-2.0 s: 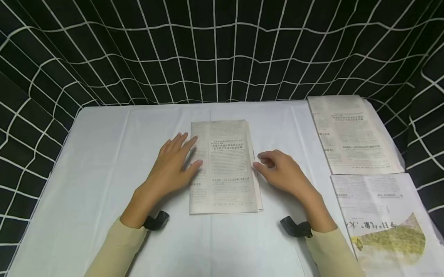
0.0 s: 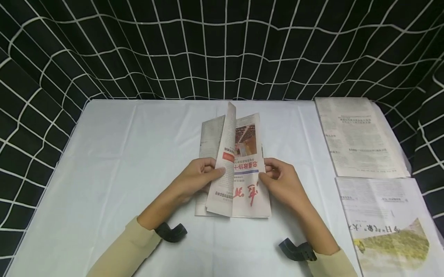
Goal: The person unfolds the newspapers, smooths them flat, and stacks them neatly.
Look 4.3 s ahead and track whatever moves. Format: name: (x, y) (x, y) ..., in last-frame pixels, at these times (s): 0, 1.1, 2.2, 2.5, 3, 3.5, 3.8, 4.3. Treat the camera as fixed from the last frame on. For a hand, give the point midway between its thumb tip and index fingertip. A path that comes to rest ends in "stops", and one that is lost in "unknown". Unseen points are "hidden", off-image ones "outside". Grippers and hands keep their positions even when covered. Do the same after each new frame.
newspaper with red banners: (232, 165) (227, 198) (228, 199) (228, 202) (235, 211) (235, 197) (234, 181) (235, 178)
left hand: (235, 168) (175, 192) (171, 193) (171, 193) (173, 194) (168, 164) (177, 151) (184, 145)
right hand: (265, 166) (298, 195) (297, 203) (304, 202) (318, 199) (331, 168) (317, 152) (301, 157)

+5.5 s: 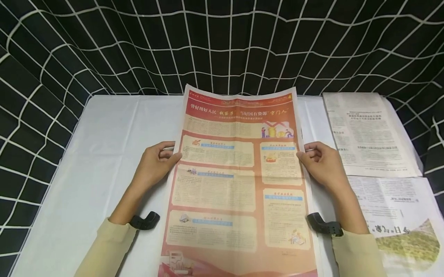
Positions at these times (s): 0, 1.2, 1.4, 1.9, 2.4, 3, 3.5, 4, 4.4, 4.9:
newspaper with red banners: (239, 177) (231, 177) (234, 179) (243, 181) (251, 180) (246, 179) (236, 179) (236, 178) stops
left hand: (193, 148) (189, 153) (192, 152) (219, 149) (235, 150) (227, 147) (209, 156) (187, 160) (171, 160) (141, 159)
right hand: (303, 150) (286, 150) (269, 153) (225, 148) (233, 147) (253, 146) (265, 156) (287, 163) (307, 160) (330, 161)

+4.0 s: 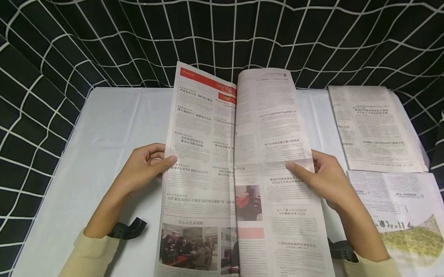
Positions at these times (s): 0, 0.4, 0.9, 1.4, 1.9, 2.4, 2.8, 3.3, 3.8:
newspaper with red banners: (239, 172) (241, 174) (242, 173) (227, 172) (215, 174) (216, 172) (212, 171) (209, 170) (207, 171)
left hand: (190, 154) (173, 154) (143, 153) (120, 154) (108, 156) (105, 153) (103, 155) stops
right hand: (291, 158) (311, 155) (335, 156) (345, 166) (348, 172) (358, 167) (347, 171) (343, 168) (340, 166)

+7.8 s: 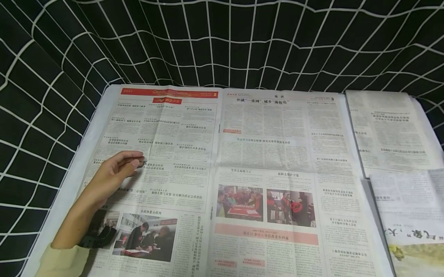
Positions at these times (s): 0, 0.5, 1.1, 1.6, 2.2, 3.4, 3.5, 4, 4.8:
white newspaper with yellow-green pictures: hidden hidden (353, 192) (336, 191) (295, 182) (255, 196) (254, 196) (254, 197) (252, 191)
left hand: (158, 156) (162, 155) (175, 155) (202, 157) (231, 163) (272, 178) (271, 178) (267, 178) (193, 170)

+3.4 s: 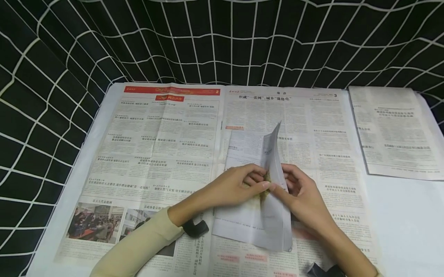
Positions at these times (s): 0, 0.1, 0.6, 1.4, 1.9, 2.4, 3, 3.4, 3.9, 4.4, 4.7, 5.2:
white newspaper with yellow-green pictures: (257, 192) (256, 192) (256, 193) (254, 188) (258, 197) (260, 202) (262, 206) (261, 209) (262, 211) (259, 212) (256, 209) (258, 205)
left hand: (274, 175) (273, 175) (269, 175) (195, 167) (198, 170) (199, 172) (203, 173) (202, 174) (203, 182) (199, 176) (196, 170) (195, 156)
right hand: (275, 172) (275, 172) (274, 172) (323, 176) (329, 190) (334, 189) (337, 191) (336, 194) (337, 190) (341, 184) (331, 190) (327, 192)

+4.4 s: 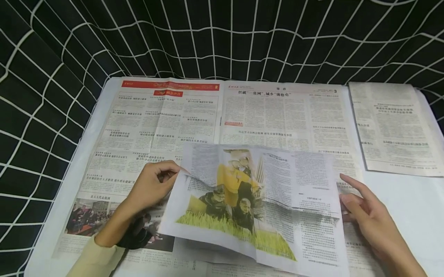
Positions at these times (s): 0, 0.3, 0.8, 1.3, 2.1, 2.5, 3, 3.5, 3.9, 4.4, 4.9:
white newspaper with yellow-green pictures: (258, 208) (255, 205) (258, 202) (263, 174) (267, 160) (269, 160) (268, 161) (271, 168) stops
left hand: (198, 172) (195, 167) (195, 153) (206, 141) (210, 131) (210, 129) (211, 132) (214, 138) (212, 136) (233, 146) (256, 162)
right hand: (340, 181) (330, 186) (326, 189) (345, 165) (348, 136) (343, 132) (340, 131) (340, 136) (342, 144) (343, 153) (341, 147)

